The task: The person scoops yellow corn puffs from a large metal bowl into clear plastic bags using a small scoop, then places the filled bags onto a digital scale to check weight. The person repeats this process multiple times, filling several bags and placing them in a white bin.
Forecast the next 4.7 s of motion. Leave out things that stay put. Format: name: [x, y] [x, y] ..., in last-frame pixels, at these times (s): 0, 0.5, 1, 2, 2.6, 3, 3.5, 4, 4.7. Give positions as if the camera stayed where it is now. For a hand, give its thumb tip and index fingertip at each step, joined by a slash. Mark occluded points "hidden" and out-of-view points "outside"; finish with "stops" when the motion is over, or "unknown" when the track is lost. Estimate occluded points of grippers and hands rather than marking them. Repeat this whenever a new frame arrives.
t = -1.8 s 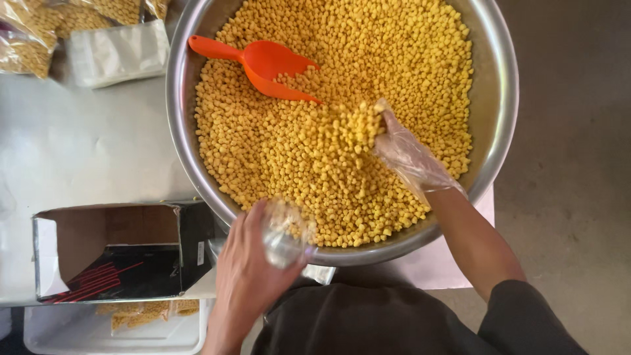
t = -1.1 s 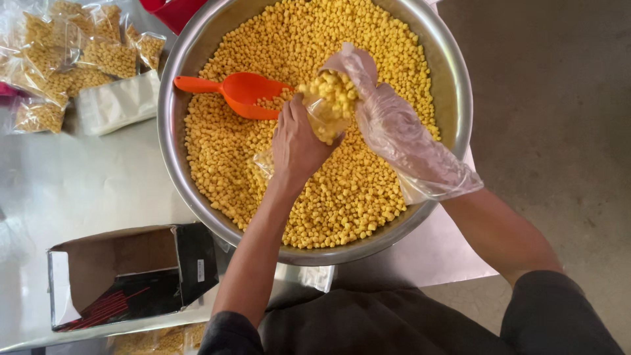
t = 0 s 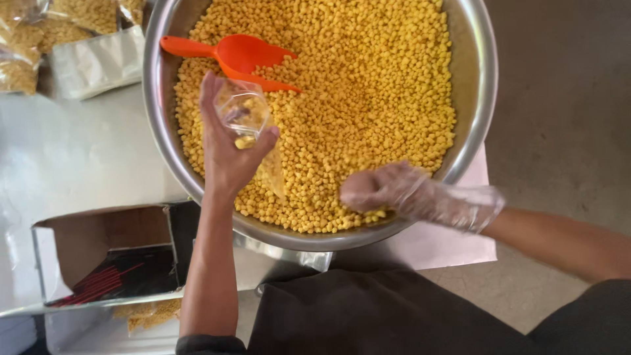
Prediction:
small brown measuring scoop: [361, 190] [292, 170] [277, 169] [361, 97] [343, 51] [380, 33] [370, 66] [361, 93] [361, 93]
clear plastic bag for corn puffs: [248, 123] [235, 134] [232, 132] [296, 140] [328, 96] [308, 98] [326, 114] [315, 152] [330, 144]
left hand: [272, 129]/[204, 70] [270, 143]/[194, 83] [261, 145]/[185, 88] [308, 158]/[269, 96] [343, 122]/[297, 66] [338, 115]/[275, 66] [340, 164]/[280, 87] [325, 143]/[315, 133] [348, 165]/[323, 122]
right hand: [382, 191]/[350, 193] [311, 166]/[288, 164] [270, 166]/[264, 146] [368, 113]/[373, 125] [371, 86]/[364, 42] [381, 67]/[411, 18] [345, 114]/[339, 99] [368, 100]/[367, 51] [367, 166]/[372, 115]

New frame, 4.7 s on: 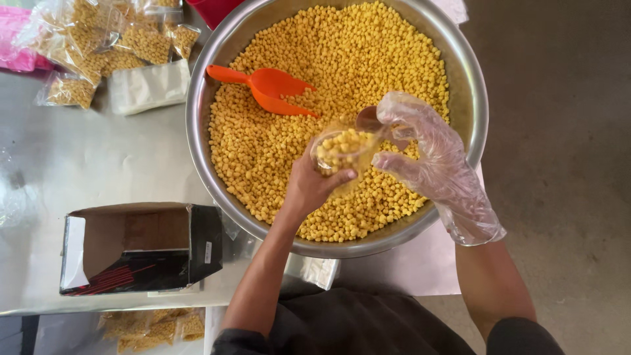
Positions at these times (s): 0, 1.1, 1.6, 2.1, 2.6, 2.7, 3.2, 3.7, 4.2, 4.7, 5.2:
clear plastic bag for corn puffs: [343, 156] [344, 171] [325, 202] [266, 154] [63, 269] [96, 256] [116, 232] stops
left hand: [358, 176]/[338, 140] [362, 190]/[343, 149] [339, 198]/[330, 168] [236, 307]/[239, 304] [179, 352]/[184, 348] [180, 352]/[185, 350] outside outside [162, 351]/[167, 349] [162, 345]/[172, 348] [157, 343]/[169, 345]
right hand: [375, 167]/[380, 125] [373, 186]/[368, 163] [355, 195]/[348, 169] [295, 153]/[295, 144] [104, 246]/[104, 241] [125, 246]/[127, 239] [141, 222]/[135, 204] [142, 210]/[146, 197] [138, 210]/[141, 199] [138, 210]/[143, 199] [145, 211]/[146, 190]

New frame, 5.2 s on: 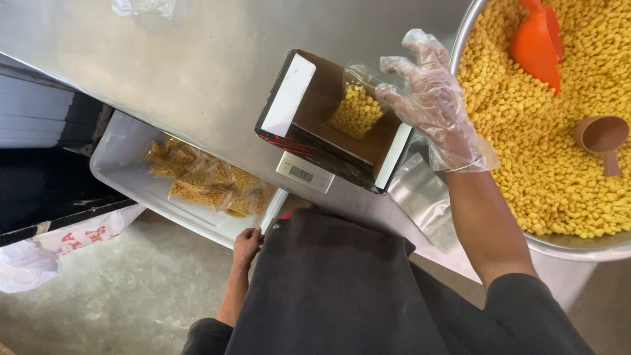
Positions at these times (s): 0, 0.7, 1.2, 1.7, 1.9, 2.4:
small brown measuring scoop: [603, 136] [603, 136] [603, 136] [600, 122] [567, 119] [548, 115]
clear plastic bag for corn puffs: [357, 106] [444, 137] [522, 164] [516, 167] [528, 159] [535, 139]
left hand: [264, 215]/[266, 220] [327, 184]/[287, 150] [463, 211]/[485, 126] [505, 203]/[503, 127] [503, 219]/[509, 122] [521, 185]/[517, 103]

